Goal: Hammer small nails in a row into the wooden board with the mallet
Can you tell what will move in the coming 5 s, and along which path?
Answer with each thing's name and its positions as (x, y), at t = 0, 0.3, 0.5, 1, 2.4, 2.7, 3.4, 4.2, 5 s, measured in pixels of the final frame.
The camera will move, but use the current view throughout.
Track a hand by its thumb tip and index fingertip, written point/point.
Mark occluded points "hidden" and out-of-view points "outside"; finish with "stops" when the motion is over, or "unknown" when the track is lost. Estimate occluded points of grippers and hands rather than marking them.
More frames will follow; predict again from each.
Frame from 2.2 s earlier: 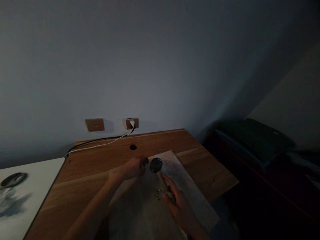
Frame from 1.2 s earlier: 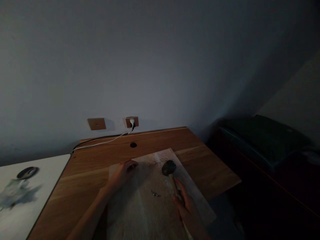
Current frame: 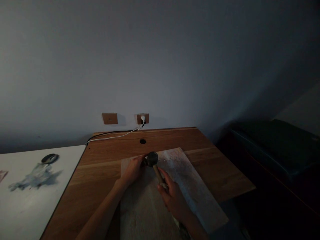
rubber mallet with pale handle: (162, 182) (163, 182) (165, 182) (184, 192) (156, 181) (158, 183) (180, 191) (163, 186) (173, 191)
small metal nail: (147, 161) (147, 161) (149, 162) (155, 163) stops
small metal nail: hidden hidden hidden hidden hidden (141, 162) (148, 164) stops
left hand: (141, 167)/(149, 156) (143, 167)/(150, 156) (143, 166)/(149, 156) (165, 193)/(167, 194) (137, 168)/(143, 155) (138, 168)/(143, 154) (155, 183)/(160, 183) (134, 169)/(138, 162) (134, 170)/(138, 159)
right hand: (158, 183)/(157, 169) (159, 183)/(159, 169) (163, 184)/(162, 169) (184, 194)/(183, 181) (152, 184)/(151, 169) (157, 186)/(154, 171) (181, 195)/(180, 181) (162, 192)/(160, 176) (172, 192)/(171, 181)

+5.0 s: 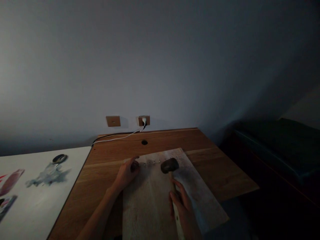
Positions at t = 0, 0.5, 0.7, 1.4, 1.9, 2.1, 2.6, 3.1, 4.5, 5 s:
rubber mallet with pale handle: (174, 191) (170, 198) (174, 190) stops
square wooden board: (167, 193) (167, 193) (166, 190) (209, 167) (208, 167) (207, 167) (183, 180) (172, 187) (166, 182) (167, 183)
small metal nail: (138, 162) (154, 160) stops
left hand: (136, 169)/(139, 159) (125, 181)/(126, 170) (115, 210)/(120, 192) (179, 185)/(180, 170) (190, 185)/(192, 177) (191, 185)/(192, 180) (147, 193)/(151, 186) (133, 218)/(139, 202) unknown
right hand: (171, 189)/(170, 180) (185, 196)/(180, 193) (209, 201)/(207, 192) (253, 190)/(254, 184) (243, 175)/(245, 170) (242, 178)/(242, 174) (244, 198)/(240, 189) (212, 184)/(206, 179) (209, 190)/(198, 175) unknown

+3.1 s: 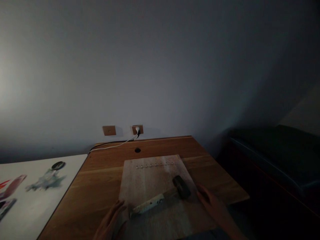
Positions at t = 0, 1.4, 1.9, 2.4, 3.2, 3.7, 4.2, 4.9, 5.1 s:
small metal nail: (137, 167) (137, 167) (137, 167) (137, 167) (136, 157) hidden hidden hidden hidden
right hand: (199, 192)/(195, 187) (196, 199)/(188, 183) unknown

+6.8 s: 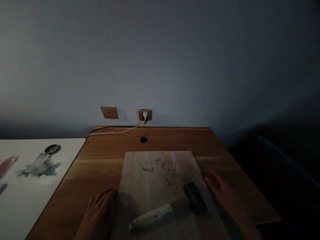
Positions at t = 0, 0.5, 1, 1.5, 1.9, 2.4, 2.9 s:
square wooden board: (165, 195) (144, 189) (106, 184) (113, 183) (156, 190) (160, 190) (160, 190)
left hand: (114, 204)/(119, 195) (103, 199)/(103, 189) unknown
right hand: (205, 177)/(202, 173) (187, 186)/(185, 177) (153, 185)/(153, 175) (155, 187)/(154, 177) (201, 186)/(200, 181) (214, 198)/(212, 193) (195, 223)/(187, 216)

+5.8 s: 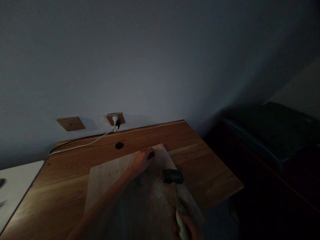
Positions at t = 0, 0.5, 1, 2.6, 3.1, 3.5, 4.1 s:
rubber mallet with pale handle: (177, 202) (177, 202) (177, 203) hidden (176, 206) (178, 202) (178, 194)
left hand: (152, 157)/(154, 156) (153, 157)/(156, 157) (152, 158)/(157, 156) (135, 182)/(136, 182) (140, 190)/(150, 181) (145, 188)/(151, 187) (156, 159)/(154, 156)

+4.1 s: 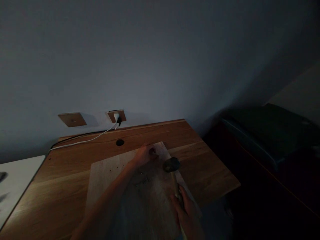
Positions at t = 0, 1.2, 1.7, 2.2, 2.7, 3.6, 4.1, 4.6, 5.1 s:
rubber mallet with pale handle: (177, 191) (178, 197) (177, 198) (175, 196) (165, 181) (164, 181) (163, 180) (163, 181) (165, 185)
right hand: (171, 195)/(176, 187) (170, 191)/(171, 184) (169, 189)/(168, 186) (166, 180)/(167, 186) (158, 166)/(160, 173) (158, 165)/(160, 172) (158, 166)/(158, 172) (158, 166)/(158, 173) (160, 170)/(161, 176)

